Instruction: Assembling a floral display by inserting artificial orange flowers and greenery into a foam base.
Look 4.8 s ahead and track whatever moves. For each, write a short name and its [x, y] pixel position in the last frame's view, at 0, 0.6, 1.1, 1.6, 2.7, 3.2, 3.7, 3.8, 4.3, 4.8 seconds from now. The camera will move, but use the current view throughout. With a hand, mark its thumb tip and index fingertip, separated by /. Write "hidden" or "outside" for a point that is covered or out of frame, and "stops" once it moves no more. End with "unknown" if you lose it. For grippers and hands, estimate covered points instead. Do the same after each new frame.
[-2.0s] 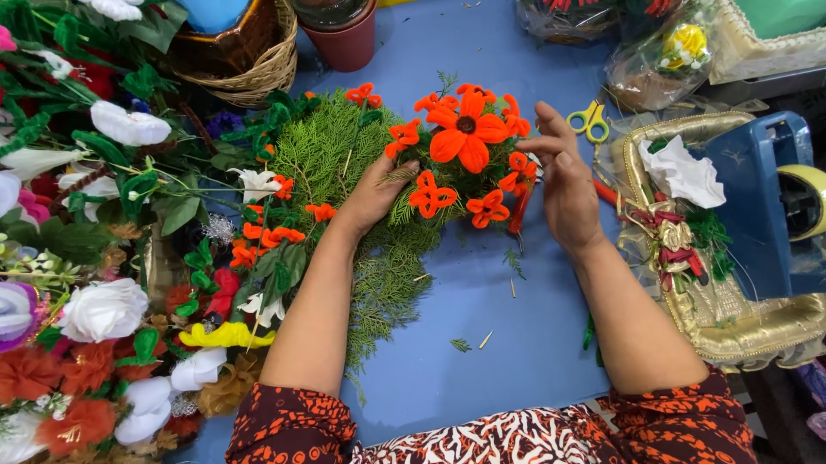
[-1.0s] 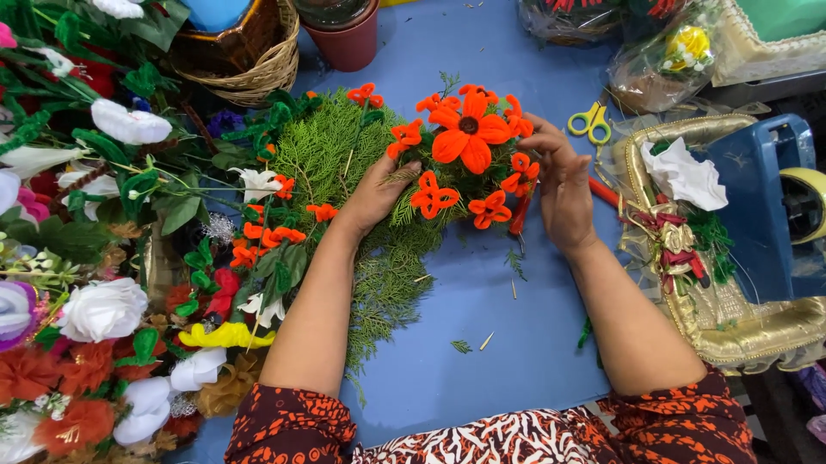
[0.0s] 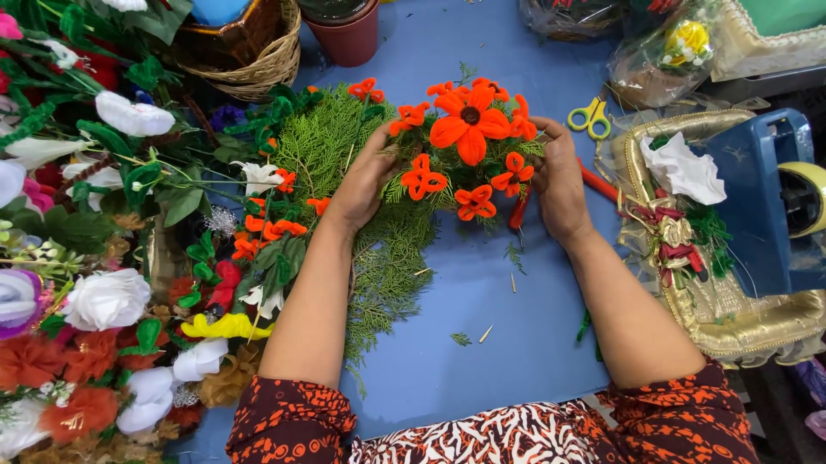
red-handled pruning shears: [554, 174] [554, 174] [554, 174] [554, 174] [554, 174] [554, 174] [554, 174] [554, 174] [550, 173] [550, 112]
green pipe-cleaner stem: [583, 326] [583, 326] [583, 326] [583, 326] hidden [592, 297] [556, 316] stops
left hand: [394, 159]/[406, 117] [412, 185]/[394, 87] [479, 185]/[475, 116] [478, 209]/[466, 121] [631, 321]/[673, 293] [593, 286]/[620, 285] [523, 282]/[532, 269] [524, 309]/[532, 287] [494, 291]/[504, 269] [495, 285]/[502, 255]
right hand: [556, 142]/[530, 120] [551, 186]/[540, 105] [527, 187]/[536, 115] [511, 173]/[519, 108] unknown

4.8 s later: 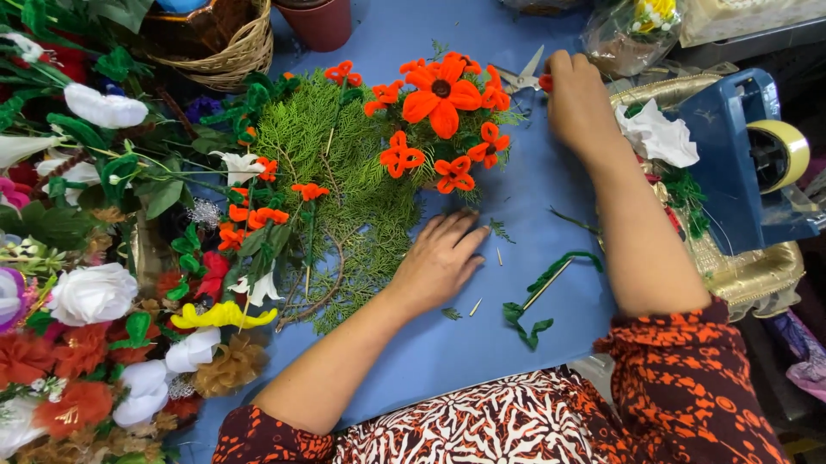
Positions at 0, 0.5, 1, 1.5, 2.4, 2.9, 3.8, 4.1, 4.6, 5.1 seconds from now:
green pipe-cleaner stem: [543, 286] [543, 286] [539, 298] [570, 263] [589, 251] [571, 265] [605, 252] [592, 237] [605, 276] [618, 317]
left hand: [481, 260]/[486, 229] [465, 237]/[475, 212] [406, 235]/[409, 203] [391, 228]/[397, 202] [396, 232]/[394, 209] [399, 233]/[397, 201] [401, 236]/[393, 210] [402, 235]/[396, 208] [401, 234]/[393, 207] [397, 219]/[385, 191]
right hand: [564, 92]/[553, 76] [514, 140]/[526, 129] [450, 275]/[447, 217] [452, 326]/[452, 247] [496, 313]/[495, 248] [580, 275]/[575, 243] [516, 281]/[552, 221] [561, 285]/[572, 248] [527, 262]/[568, 210] [586, 221]/[563, 200]

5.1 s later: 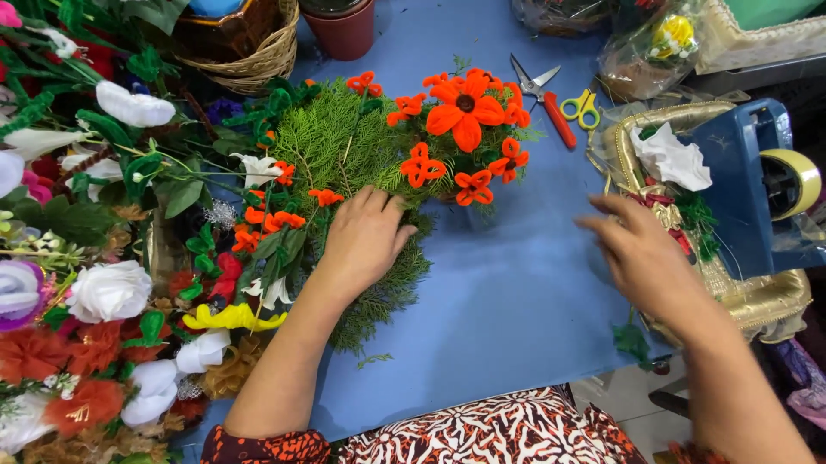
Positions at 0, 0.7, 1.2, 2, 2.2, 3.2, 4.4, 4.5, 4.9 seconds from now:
orange flower arrangement in small pot: [461, 137] [462, 140] [464, 168] stops
cellophane-wrapped red flower pot: [561, 13] [561, 13] [561, 13] [561, 13] [561, 13] outside outside outside outside
left hand: [413, 230]/[401, 201] [430, 223]/[404, 186] [426, 224]/[403, 169] [429, 230]/[414, 184] [433, 230]/[415, 181] stops
right hand: [601, 240]/[579, 218] [488, 171]/[487, 154] [491, 174]/[491, 160] [534, 107]/[543, 82] [556, 44]/[569, 40] [561, 12]/[560, 8] [572, 14]/[575, 13] [568, 15]/[568, 16] [537, 54]/[543, 39]

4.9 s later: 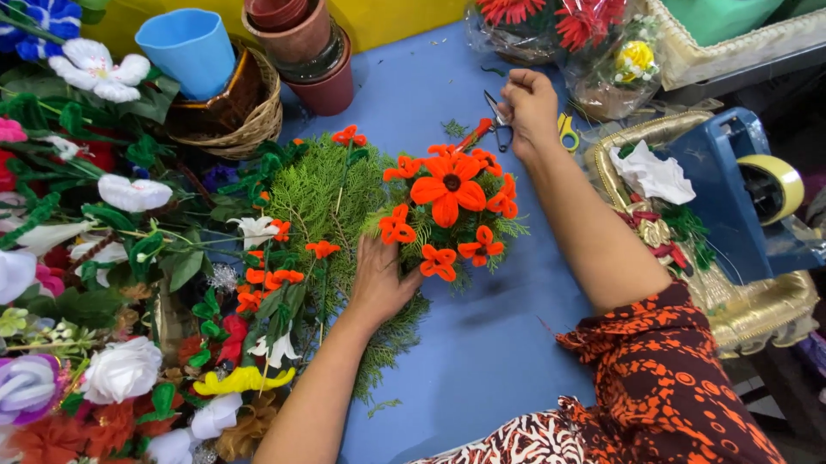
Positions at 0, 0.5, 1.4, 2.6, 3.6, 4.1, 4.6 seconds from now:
orange flower arrangement in small pot: [450, 210] [450, 210] [456, 208] [442, 57] [440, 210] stops
left hand: [425, 268]/[406, 221] [421, 263]/[401, 219] [424, 262]/[404, 219] [429, 266]/[418, 231] [438, 236]/[417, 181] [437, 216]/[436, 178] [446, 215]/[440, 170]
right hand: [508, 89]/[511, 74] [519, 170]/[515, 169] [469, 257]/[469, 229] [427, 104]/[481, 61] [438, 244]/[464, 208] [444, 244]/[474, 193] [434, 262]/[453, 194]

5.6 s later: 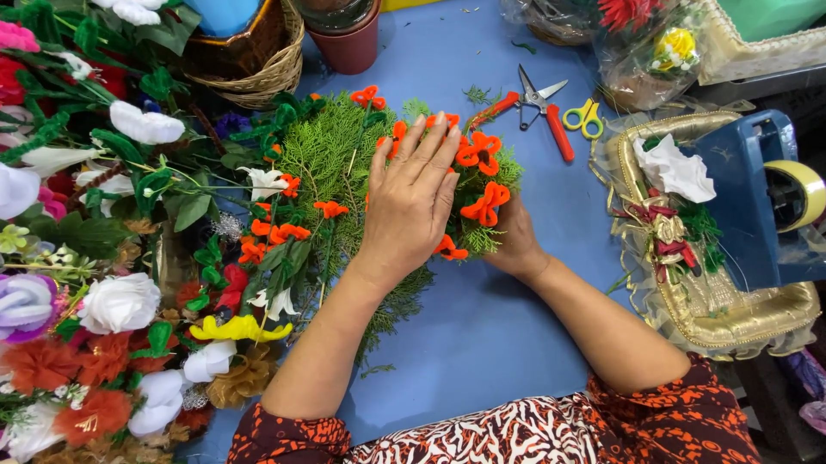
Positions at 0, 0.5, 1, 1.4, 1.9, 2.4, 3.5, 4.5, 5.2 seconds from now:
orange flower arrangement in small pot: [449, 183] [451, 183] [454, 179] [459, 173] [469, 182] [460, 194] [472, 173] [442, 216] [478, 157]
left hand: [456, 176]/[461, 130] [421, 161]/[423, 97] [457, 177]/[460, 128] [458, 177]/[448, 115] [407, 154]/[422, 108] [388, 147]/[407, 106] [375, 151]/[408, 106] [412, 173]/[433, 139] [445, 179]/[441, 135]
right hand: [465, 222]/[515, 162] [461, 230]/[492, 171] [460, 226]/[491, 175] [471, 220]/[472, 167] [489, 190]/[470, 166] [492, 198]/[455, 193] [477, 222]/[474, 198] [458, 244]/[471, 207] [464, 209]/[485, 163]

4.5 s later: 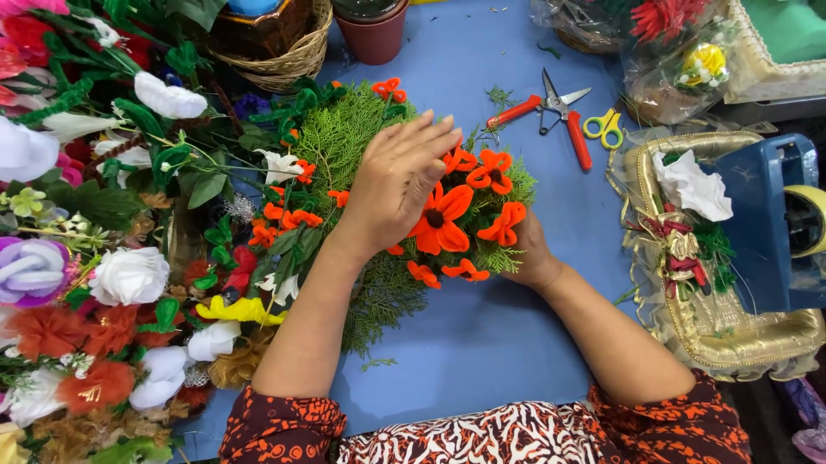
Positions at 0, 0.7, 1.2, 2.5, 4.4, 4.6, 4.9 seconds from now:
orange flower arrangement in small pot: [458, 214] [501, 157] stops
left hand: [439, 167]/[460, 134] [470, 176]/[471, 131] [589, 327]/[606, 290] outside [596, 441]/[589, 435] [595, 461]/[592, 450] [515, 309]/[522, 299]
right hand: [470, 243]/[487, 207] [481, 209]/[505, 164] [569, 235]/[551, 242] [341, 407]/[342, 400] unknown

